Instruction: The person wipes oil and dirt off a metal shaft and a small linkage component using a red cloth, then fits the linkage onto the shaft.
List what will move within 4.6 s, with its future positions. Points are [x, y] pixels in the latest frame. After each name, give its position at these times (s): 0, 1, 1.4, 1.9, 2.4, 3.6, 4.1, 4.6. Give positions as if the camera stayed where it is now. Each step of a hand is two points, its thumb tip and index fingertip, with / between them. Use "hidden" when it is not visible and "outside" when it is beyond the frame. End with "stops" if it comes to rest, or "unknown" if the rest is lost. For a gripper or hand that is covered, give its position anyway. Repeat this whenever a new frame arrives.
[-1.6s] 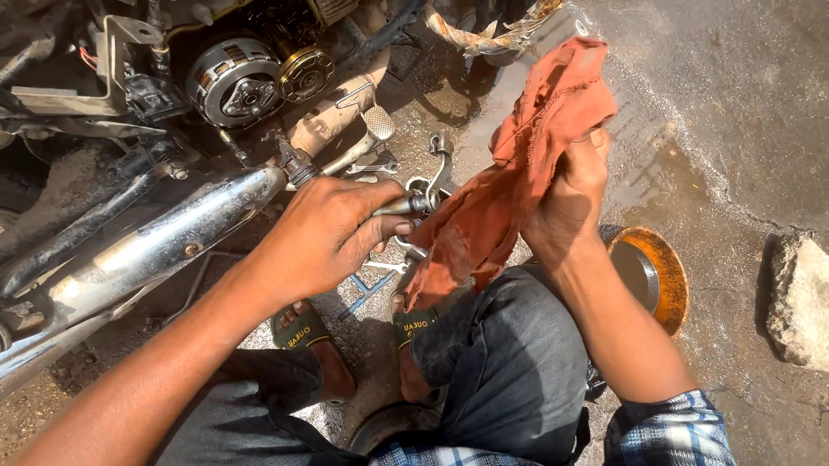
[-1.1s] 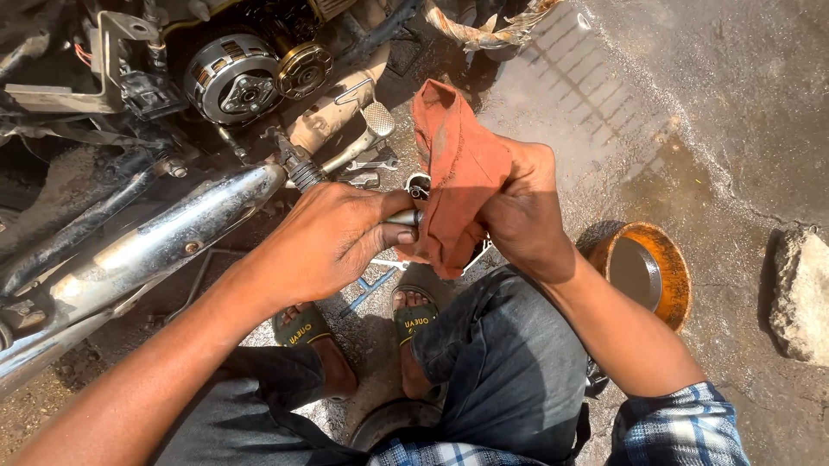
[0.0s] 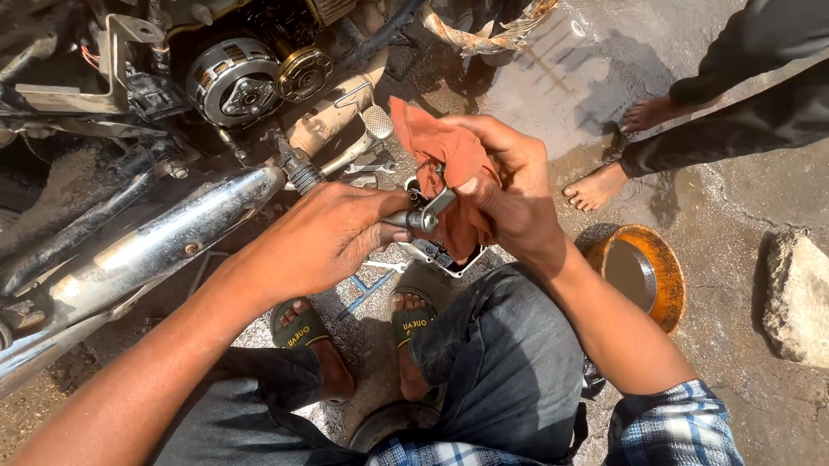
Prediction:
red cloth: [447, 162] [430, 205] [445, 193] [470, 173] [444, 154] [398, 172] [405, 188] [402, 194]
metal shaft with lever arm: [417, 220] [404, 205] [412, 213] [410, 207] [400, 195] hidden [389, 193] [389, 200]
left hand: [392, 232]/[416, 199] [389, 223]/[405, 205] [396, 232]/[415, 207] [406, 229]/[396, 238] [362, 205]/[378, 199] [374, 179]/[386, 183] [397, 202]/[404, 193] [394, 209]/[400, 155]
right hand: [462, 180]/[445, 130] [461, 176]/[427, 139] [438, 173]/[444, 183] [488, 109]/[460, 140] [458, 131]/[436, 101] [404, 194]/[408, 139] [418, 204]/[418, 168] [420, 210]/[416, 177]

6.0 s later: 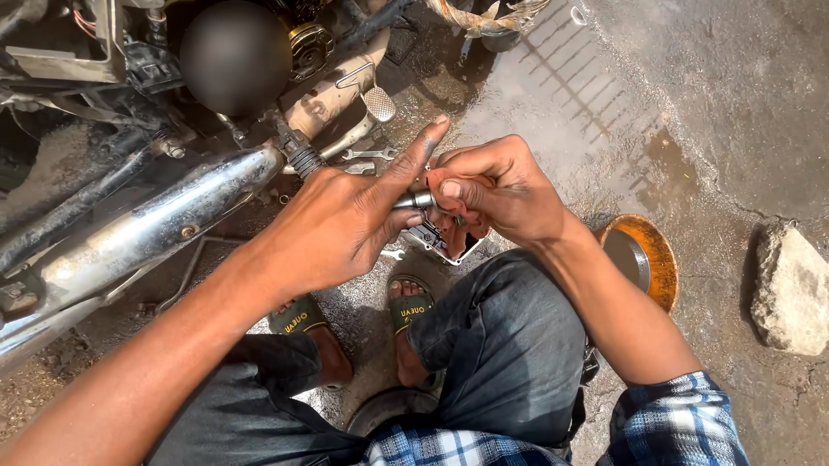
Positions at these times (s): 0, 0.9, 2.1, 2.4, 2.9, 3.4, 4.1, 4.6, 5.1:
red cloth: [451, 205] [520, 154] [462, 197] [450, 194] [449, 195] [427, 183] [444, 205] [446, 193] [462, 160]
metal shaft with lever arm: [417, 199] [414, 193] [404, 193] [406, 192] [404, 172] [395, 167] [416, 176] [406, 175] [396, 174]
left hand: [412, 216]/[432, 114] [406, 212]/[421, 120] [402, 209]/[430, 111] [401, 209]/[426, 115] [387, 193]/[391, 84] [396, 189]/[371, 87] [410, 197]/[398, 91] [402, 225]/[415, 116] [355, 199]/[380, 84]
right hand: [443, 186]/[435, 205] [444, 201]/[434, 193] [433, 192]/[448, 170] [431, 207]/[443, 183] [464, 177]/[494, 172] [426, 183]/[438, 180] [443, 176]/[468, 185] [446, 172]/[485, 179] [477, 145]/[509, 156]

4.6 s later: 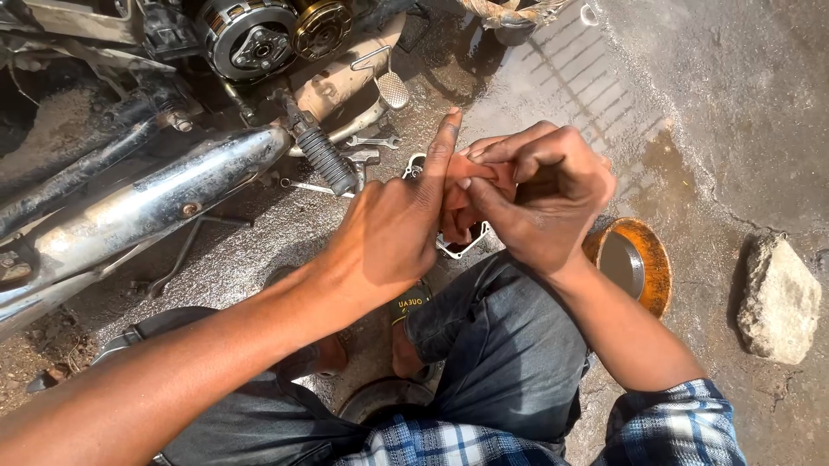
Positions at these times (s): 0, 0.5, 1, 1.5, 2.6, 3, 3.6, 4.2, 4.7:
red cloth: [471, 185] [488, 153] [492, 168] [497, 183] [541, 169] [440, 166] [462, 219] [464, 232] [444, 240]
metal shaft with lever arm: [431, 164] [420, 162] [422, 152] [424, 141] [432, 169] [441, 154] [457, 153] [454, 180] [432, 172]
left hand: [419, 215]/[446, 103] [373, 185]/[414, 66] [384, 193]/[429, 73] [380, 166]/[421, 50] [393, 194]/[411, 75] [430, 182]/[400, 54] [441, 164]/[404, 73] [435, 189]/[466, 141] [439, 171]/[424, 173]
right hand: [474, 164]/[514, 173] [507, 138]/[542, 152] [430, 194]/[420, 181] [519, 141]/[540, 140] [626, 80]/[628, 84] [487, 160]/[445, 128] [441, 190]/[428, 143] [468, 203]/[448, 210] [451, 198]/[468, 198]

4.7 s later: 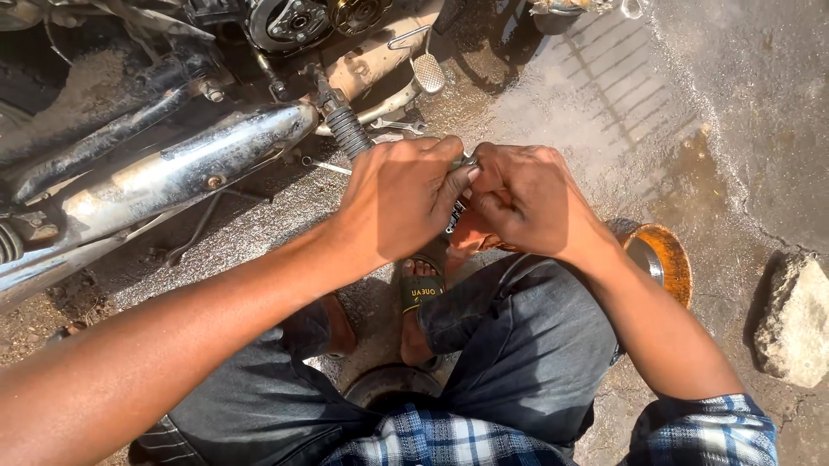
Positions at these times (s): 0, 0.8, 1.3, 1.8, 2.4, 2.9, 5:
red cloth: [473, 233] [471, 198] [505, 220] [462, 258] [418, 303] [386, 293] [286, 230]
metal shaft with lever arm: [464, 164] [457, 127] [470, 144] [448, 151] [443, 173] [452, 152] hidden
left hand: [473, 164]/[457, 165] [439, 104]/[421, 103] [447, 125]/[424, 109] [414, 124]/[406, 116] [427, 146]/[399, 130] [446, 162]/[414, 137] unknown
right hand: [479, 193]/[496, 194] [467, 172]/[472, 169] [492, 196]/[487, 198] [443, 289]/[466, 285] [425, 374]/[414, 347] [473, 177]/[475, 138] [318, 193]/[317, 182]

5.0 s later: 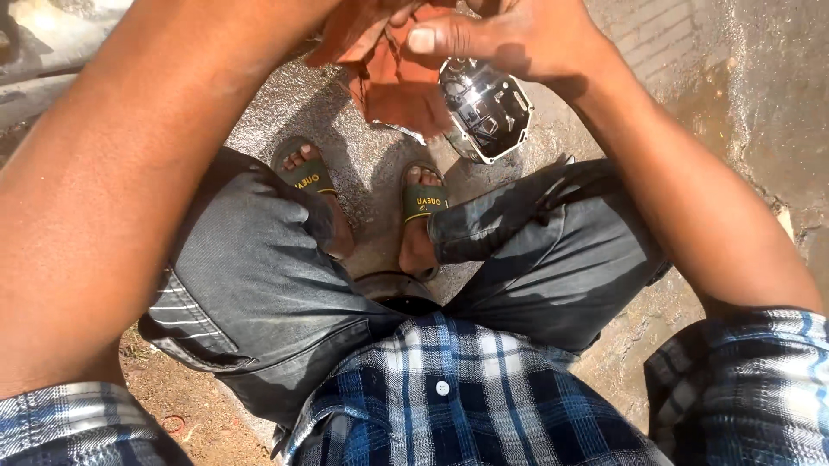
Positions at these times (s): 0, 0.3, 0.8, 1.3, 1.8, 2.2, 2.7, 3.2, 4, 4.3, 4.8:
red cloth: [395, 71] [385, 12] outside outside stops
metal shaft with lever arm: hidden hidden hidden outside [618, 25] outside [617, 11] [630, 28] [681, 14] [665, 24] [660, 32]

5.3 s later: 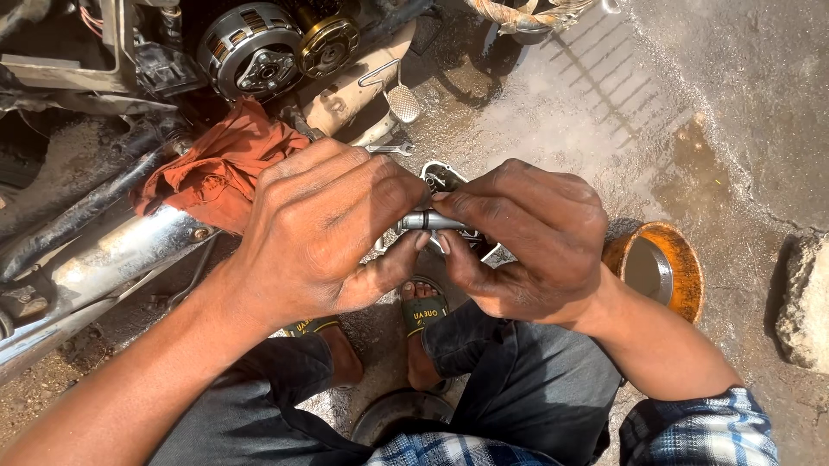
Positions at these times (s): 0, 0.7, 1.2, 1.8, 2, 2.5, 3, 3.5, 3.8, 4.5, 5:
metal shaft with lever arm: [434, 220] [437, 217] [444, 216] [454, 227] [433, 205] [406, 183] [403, 178] [419, 192] [426, 202] [413, 195] [428, 209]
left hand: [423, 234]/[413, 201] [420, 232]/[414, 203] [405, 221]/[411, 191] [405, 233]/[408, 185] [391, 211]/[399, 176] [411, 198]/[390, 169] [419, 199]/[411, 163] [422, 223]/[415, 176] [417, 219]/[423, 182] [389, 203]/[403, 177] [385, 216]/[415, 188]
right hand: [443, 225]/[443, 206] [450, 225]/[446, 198] [445, 226]/[444, 197] [439, 225]/[441, 210] [430, 214]/[428, 198] [430, 187]/[431, 175] [421, 198]/[413, 188] [444, 196]/[435, 202] [454, 204]/[453, 205] [427, 195]/[407, 204] [454, 211]/[422, 208]

